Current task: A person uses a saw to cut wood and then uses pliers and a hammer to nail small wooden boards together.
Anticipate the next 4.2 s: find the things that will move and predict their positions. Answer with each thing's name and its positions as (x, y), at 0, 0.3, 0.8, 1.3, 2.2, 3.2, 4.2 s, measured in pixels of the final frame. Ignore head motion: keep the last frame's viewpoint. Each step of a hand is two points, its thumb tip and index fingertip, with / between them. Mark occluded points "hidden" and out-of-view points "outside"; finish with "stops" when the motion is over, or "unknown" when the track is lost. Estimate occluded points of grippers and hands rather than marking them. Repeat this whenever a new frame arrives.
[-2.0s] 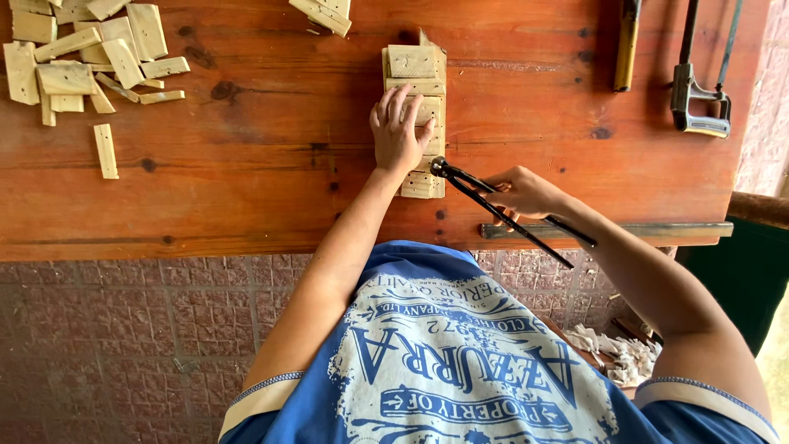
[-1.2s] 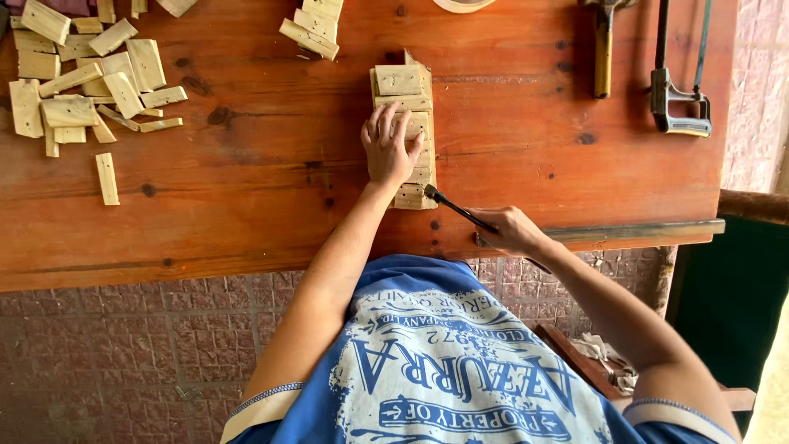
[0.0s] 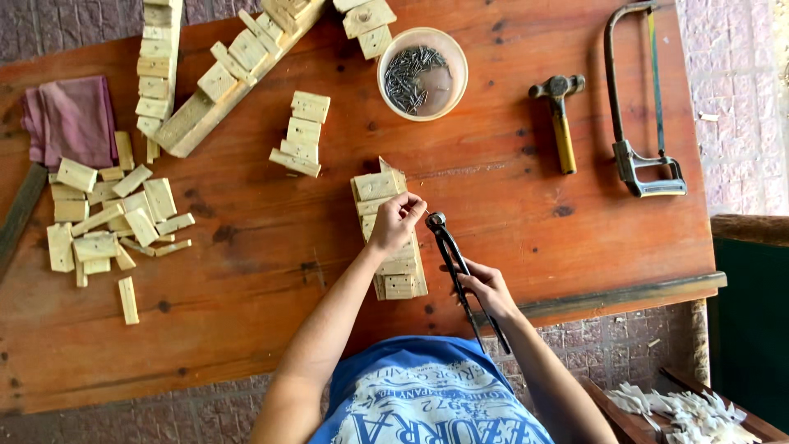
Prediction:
black long-handled pincers: (460, 271) (462, 250) (461, 232) (458, 238) (431, 300) (431, 304) (441, 293)
small metal nail: (424, 210) (415, 144) (408, 108) hidden hidden hidden hidden
left hand: (426, 204)/(425, 210) (415, 143)/(415, 144) (410, 110)/(407, 109) (385, 135)/(382, 127) (366, 278)/(359, 263) (374, 279)/(372, 267) (376, 281)/(378, 271)
right hand: (459, 275)/(453, 254) (461, 251)/(455, 234) (462, 234)/(456, 217) (455, 242)/(450, 221) (424, 306)/(414, 278) (399, 290)/(401, 289) (426, 294)/(427, 297)

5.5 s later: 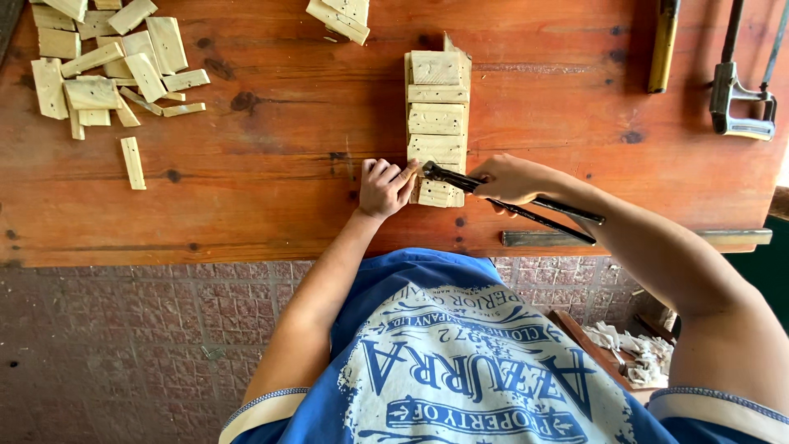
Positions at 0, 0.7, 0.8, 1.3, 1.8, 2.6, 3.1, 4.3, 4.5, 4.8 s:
black long-handled pincers: (496, 195) (498, 227) (500, 232) (509, 228) (511, 187) (531, 153) (505, 180) (519, 192) stops
small metal nail: hidden (432, 171) (434, 171) (450, 162) (458, 84) outside hidden hidden hidden hidden
left hand: (414, 173)/(419, 163) (410, 174)/(416, 164) (408, 171)/(412, 158) (448, 161)/(449, 165) (458, 81)/(459, 92) outside (419, 117)/(415, 99) (448, 118)/(443, 93) (456, 110)/(448, 86) (452, 109)/(450, 86)
right hand: (479, 192)/(473, 195) (498, 225)/(481, 226) (496, 235)/(483, 233) (507, 231)/(490, 223) (508, 187)/(492, 163) (526, 142)/(517, 138) (490, 191)/(481, 153) (511, 189)/(508, 185) stops

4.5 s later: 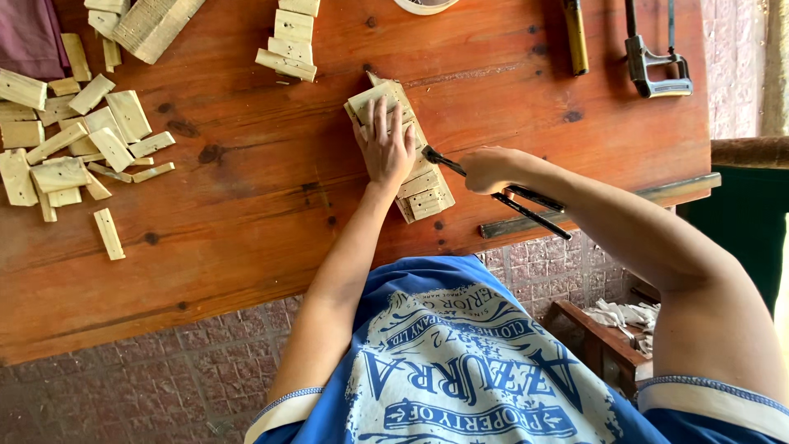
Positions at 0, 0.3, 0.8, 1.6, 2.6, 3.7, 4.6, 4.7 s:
black long-handled pincers: (487, 184) (488, 186) (482, 176) (501, 161) (492, 174) (487, 185) (495, 181) (497, 182)
left hand: (412, 126)/(400, 107) (408, 126)/(402, 106) (407, 125)/(403, 105) (409, 125)/(402, 106) (409, 123)/(404, 106) (411, 125)/(410, 109) (421, 126)/(422, 108) (420, 125)/(421, 106)
right hand: (478, 183)/(477, 181) (476, 181)/(476, 181) (464, 165)/(465, 173) (484, 162)/(478, 171) (471, 175)/(477, 182) (464, 176)/(468, 184) (487, 182)/(474, 170) (483, 182)/(471, 177)

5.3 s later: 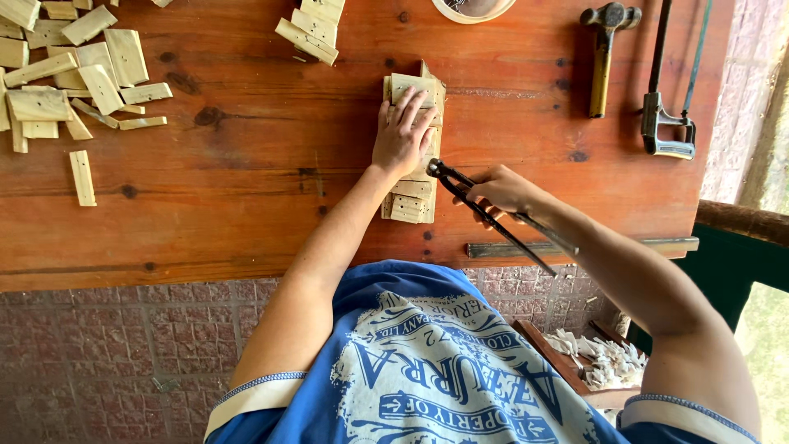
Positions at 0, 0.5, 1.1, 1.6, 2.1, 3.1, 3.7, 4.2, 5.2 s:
black long-handled pincers: (491, 210) (486, 206) (484, 199) (482, 188) (481, 190) (464, 202) (458, 193) (463, 196) (482, 221)
small metal nail: hidden (441, 133) (443, 132) (441, 40) outside hidden hidden hidden hidden
left hand: (430, 130)/(435, 111) (431, 124)/(441, 122) (445, 126)/(447, 128) (445, 38)/(443, 44) (445, 1)/(446, 1) (392, 172)/(390, 146) (395, 176)/(392, 158) (392, 177)/(394, 156) (405, 172)/(411, 156)
right hand: (470, 194)/(460, 192) (481, 207)/(463, 182) (482, 200)/(465, 173) (478, 187)/(470, 167) (474, 188)/(466, 170) (454, 201)/(443, 190) (439, 187)/(439, 186) (450, 195)/(443, 195) (472, 221)/(455, 217)

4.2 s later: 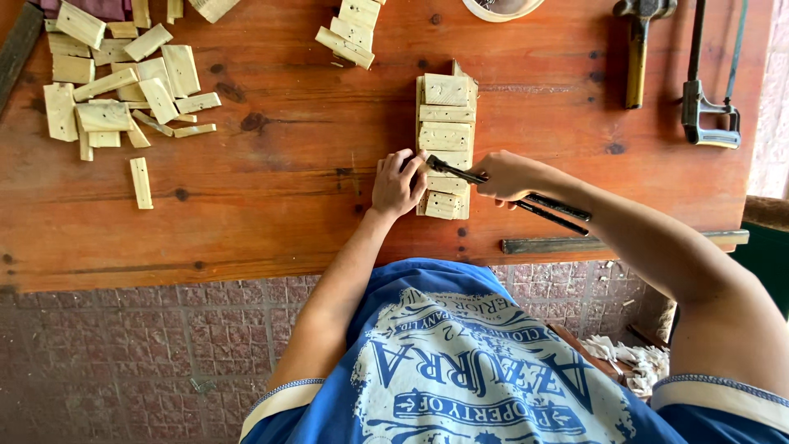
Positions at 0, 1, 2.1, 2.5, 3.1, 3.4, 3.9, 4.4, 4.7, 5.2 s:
black long-handled pincers: (498, 190) (519, 213) (524, 192) (531, 175) (513, 183) (501, 203) (501, 220) (521, 208) (529, 192) (542, 186)
short wooden beam with nailed slats: (445, 144) (442, 150) (442, 150) (442, 150) (442, 150) (442, 148) (445, 165) stops
small metal nail: hidden (445, 164) (484, 15) (489, 4) hidden hidden hidden hidden hidden hidden
left hand: (424, 175)/(426, 154) (439, 168)/(444, 152) (482, 16)/(482, 14) (487, 9)/(487, 7) (451, 105)/(451, 84) (453, 84)/(443, 59) (448, 121)/(440, 98) (451, 147)/(442, 119) (457, 129)/(451, 107) (453, 129)/(448, 106)
right hand: (484, 189)/(476, 190) (508, 214)/(491, 211) (520, 187)/(515, 169) (524, 167)/(518, 149) (510, 185)/(502, 161) (498, 206)/(491, 181) (498, 220)/(493, 193) (513, 201)/(500, 195) (508, 181)/(506, 187) (522, 177)/(510, 176)

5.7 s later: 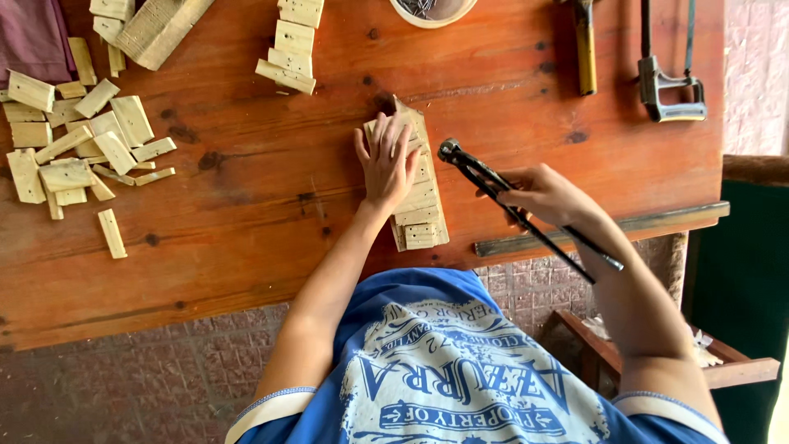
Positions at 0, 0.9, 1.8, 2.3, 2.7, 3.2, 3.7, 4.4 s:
black long-handled pincers: (513, 201) (492, 198) (464, 205) (447, 212) (445, 209) (444, 195) (441, 192) (455, 216)
small metal nail: (439, 146) (415, 41) hidden hidden hidden hidden hidden hidden
left hand: (419, 147)/(410, 126) (416, 41)/(417, 42) (355, 108)/(357, 100) (386, 183)/(384, 167) (388, 185)/(382, 166) (388, 185)/(382, 166) (388, 186)/(383, 166) (386, 189)/(386, 171)
right hand: (504, 197)/(486, 183) (484, 189)/(477, 170) (454, 202)/(442, 184) (433, 208)/(423, 193) (426, 199)/(430, 204) (417, 189)/(419, 188) (417, 189)/(420, 194) (434, 208)/(430, 200)

